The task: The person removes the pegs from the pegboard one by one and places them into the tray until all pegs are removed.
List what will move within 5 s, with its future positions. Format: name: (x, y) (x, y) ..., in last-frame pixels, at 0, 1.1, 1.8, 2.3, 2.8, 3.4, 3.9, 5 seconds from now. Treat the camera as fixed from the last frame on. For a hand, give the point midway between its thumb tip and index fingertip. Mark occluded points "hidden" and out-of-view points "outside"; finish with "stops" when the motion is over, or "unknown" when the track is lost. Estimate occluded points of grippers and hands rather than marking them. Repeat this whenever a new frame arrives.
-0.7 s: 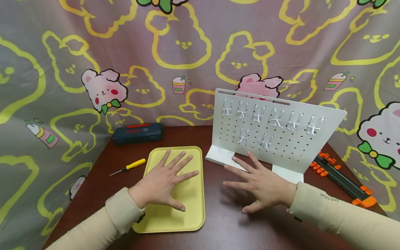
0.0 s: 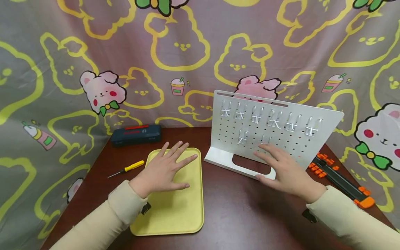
white metal peg hook: (226, 111) (226, 111) (226, 111) (226, 111) (226, 110) (225, 109) (211, 114) (160, 153)
left hand: (193, 170) (212, 121) (223, 122) (229, 115) (227, 115) (228, 114) (214, 126) (160, 163)
right hand: (254, 165) (325, 145) (319, 149) stops

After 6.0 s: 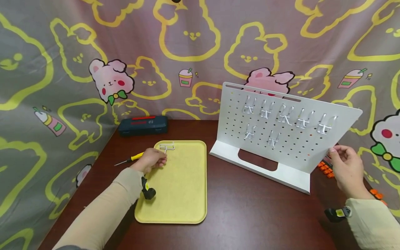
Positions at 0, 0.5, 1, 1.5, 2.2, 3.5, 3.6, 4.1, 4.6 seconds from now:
white metal peg hook: (249, 107) (249, 107) (249, 107) (249, 107) (249, 108) (212, 112) (204, 116) (191, 139) (188, 148)
left hand: (166, 157) (164, 151) (203, 129) (243, 124) (254, 114) (214, 127) (208, 129) (192, 150) (187, 160)

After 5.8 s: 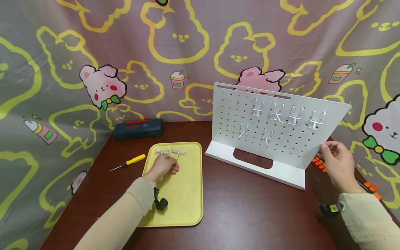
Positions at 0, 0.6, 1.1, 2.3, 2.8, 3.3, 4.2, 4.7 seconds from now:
white metal peg hook: (258, 110) (258, 110) (258, 110) (258, 112) (259, 111) (256, 109) (199, 132) (193, 153)
left hand: (176, 162) (198, 144) (226, 126) (265, 119) (267, 115) (265, 118) (203, 144) (195, 165)

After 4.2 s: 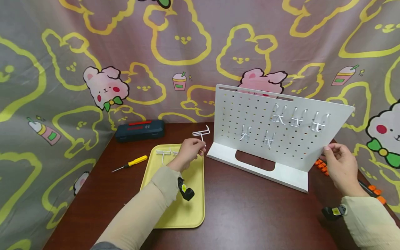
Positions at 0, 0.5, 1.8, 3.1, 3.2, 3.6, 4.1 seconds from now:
white metal peg hook: (201, 133) (195, 154) (194, 157) hidden hidden (194, 159) (194, 159)
left hand: (205, 145) (197, 166) (193, 171) (244, 130) (251, 128) (278, 126) (289, 126)

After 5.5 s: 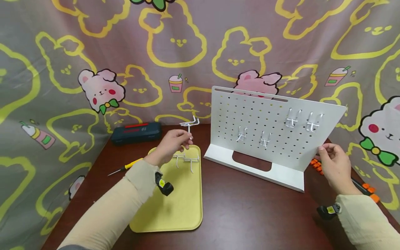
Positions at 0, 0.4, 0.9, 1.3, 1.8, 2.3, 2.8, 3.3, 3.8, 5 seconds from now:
white metal peg hook: (189, 124) (164, 140) (158, 158) (159, 162) (160, 165) stops
left hand: (192, 138) (166, 152) (159, 169) (159, 174) (160, 176) (158, 176) (172, 152) (211, 135) (245, 125) (300, 127)

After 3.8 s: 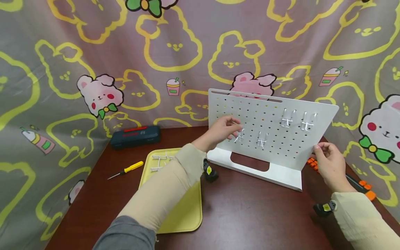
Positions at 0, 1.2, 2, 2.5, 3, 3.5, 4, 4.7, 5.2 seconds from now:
white metal peg hook: (287, 120) (287, 120) (282, 120) (261, 120) (209, 130) (180, 163) (173, 169) (172, 170) (173, 174)
left hand: (241, 125) (295, 126) (284, 131) (261, 133) (210, 145) (181, 176) (173, 183) (171, 183) (169, 181)

